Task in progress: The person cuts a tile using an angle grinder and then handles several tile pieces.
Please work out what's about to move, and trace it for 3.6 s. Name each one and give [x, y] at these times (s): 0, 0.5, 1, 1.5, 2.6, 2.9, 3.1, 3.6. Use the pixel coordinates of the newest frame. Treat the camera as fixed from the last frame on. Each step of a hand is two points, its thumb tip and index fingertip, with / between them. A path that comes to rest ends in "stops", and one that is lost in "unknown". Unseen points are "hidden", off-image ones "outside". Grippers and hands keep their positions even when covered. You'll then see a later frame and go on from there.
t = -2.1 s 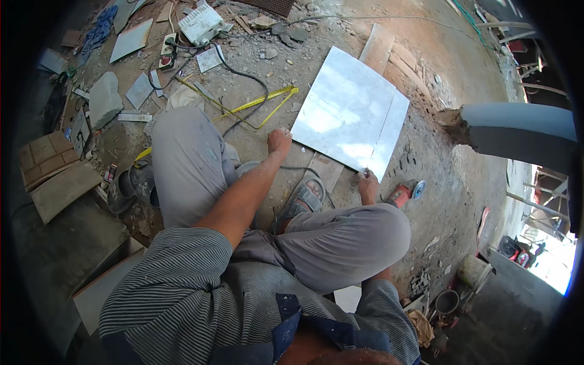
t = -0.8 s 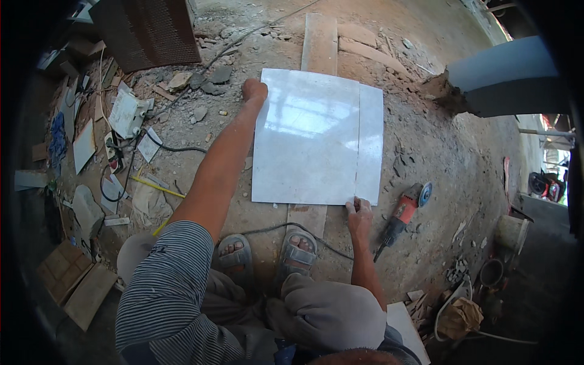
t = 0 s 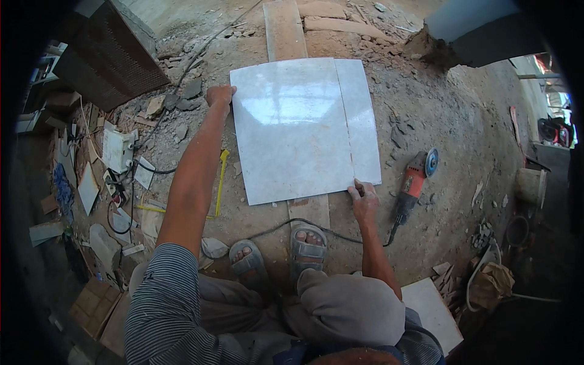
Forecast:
left hand: [234, 89]/[228, 86] [236, 90]/[230, 89] [244, 132]/[241, 131] [253, 178]/[246, 176] [256, 182]/[259, 182] [261, 182]/[263, 180] [259, 180]/[261, 178] [254, 179]/[253, 177]
right hand: [350, 189]/[356, 181] [351, 189]/[357, 181] [353, 182]/[358, 172] [350, 177]/[356, 169] [354, 185]/[362, 163] [369, 204]/[365, 192] [388, 254]/[383, 239] [377, 238]/[399, 220]

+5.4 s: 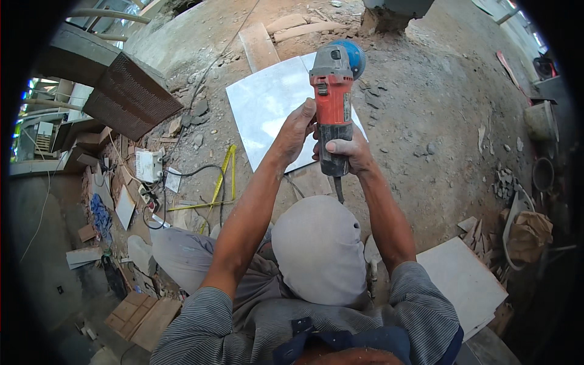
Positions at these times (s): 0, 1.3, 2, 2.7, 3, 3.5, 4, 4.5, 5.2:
red angle grinder: [333, 102] [303, 120] [299, 72] [297, 68] [295, 68] [301, 78] [306, 90] [314, 103] [320, 120]
left hand: [311, 102]/[326, 104] [278, 105]/[306, 112] [297, 143]/[282, 112] unknown
right hand: [326, 149]/[321, 123] [298, 154]/[305, 131] [296, 95]/[306, 84] [291, 90]/[302, 83] [291, 90]/[302, 84] [297, 101]/[309, 93] [304, 115]/[316, 104] [310, 129]/[322, 116] [318, 148]/[329, 132]

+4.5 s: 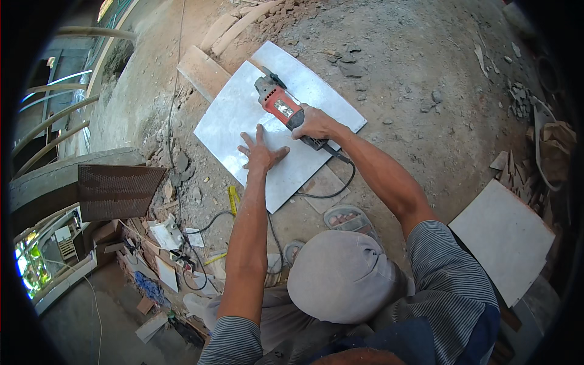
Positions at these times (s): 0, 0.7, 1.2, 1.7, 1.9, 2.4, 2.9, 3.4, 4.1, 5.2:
red angle grinder: [285, 109] [301, 123] [310, 132] [323, 144] [327, 149] [337, 158] [346, 166] [361, 181] [258, 80] [252, 81]
right hand: [295, 138]/[303, 114] [313, 153]/[318, 127] [323, 163]/[328, 134] [335, 176]/[339, 147] [340, 179]/[341, 150] [349, 188]/[350, 159] [356, 198]/[358, 168] [369, 212]/[369, 180] [269, 106]/[274, 86] [263, 105]/[271, 93]

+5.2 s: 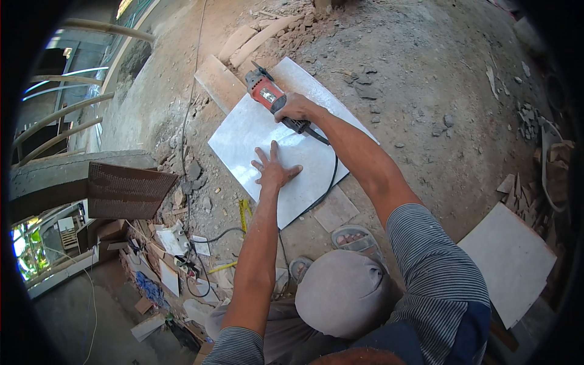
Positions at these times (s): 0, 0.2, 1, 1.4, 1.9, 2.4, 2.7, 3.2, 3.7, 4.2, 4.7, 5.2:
red angle grinder: [269, 96] [282, 107] [266, 91] [286, 110] [327, 151] [296, 120] [308, 131] [342, 168] [314, 136] [356, 183] [332, 155] [362, 190]
right hand: [279, 121]/[287, 109] [293, 136]/[301, 119] [275, 117]/[283, 105] [297, 139]/[304, 122] [337, 182]/[340, 155] [308, 150]/[315, 129] [320, 163]/[325, 138] [352, 199]/[354, 174] [326, 168]/[329, 145] [365, 214]/[366, 185] [345, 188]/[348, 160] [372, 219]/[373, 190]

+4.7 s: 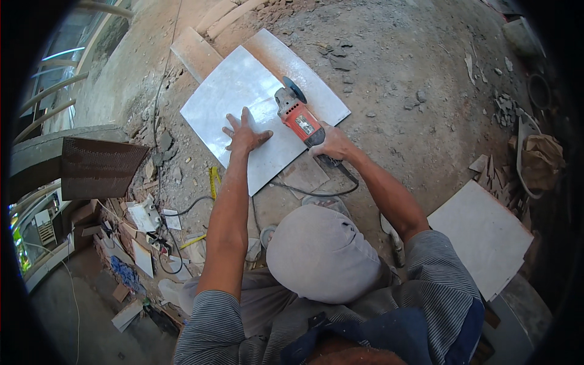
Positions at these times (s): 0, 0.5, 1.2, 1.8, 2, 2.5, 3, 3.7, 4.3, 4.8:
red angle grinder: [303, 123] [332, 158] [339, 160] [247, 64] [246, 66] [245, 67] [269, 87] [253, 73] [247, 67] [265, 84]
right hand: [315, 155]/[319, 128] [342, 186]/[343, 159] [345, 190]/[346, 159] [256, 89]/[263, 75] [252, 90]/[259, 77] [252, 91]/[259, 80] [278, 116]/[283, 100] [263, 99]/[270, 90] [255, 90]/[263, 82] [275, 111]/[282, 99]

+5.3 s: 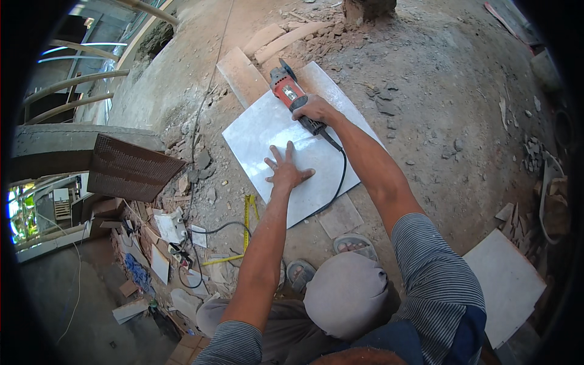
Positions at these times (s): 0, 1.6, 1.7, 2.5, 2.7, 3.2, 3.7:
red angle grinder: [290, 94] [293, 99] [294, 100] [299, 108] [315, 124] [309, 118] [309, 119]
right hand: [294, 119]/[302, 111] [296, 123]/[302, 114] [297, 124]/[303, 115] [305, 134]/[313, 124] [323, 154]/[331, 138] [317, 146]/[324, 132] [317, 146]/[324, 132]

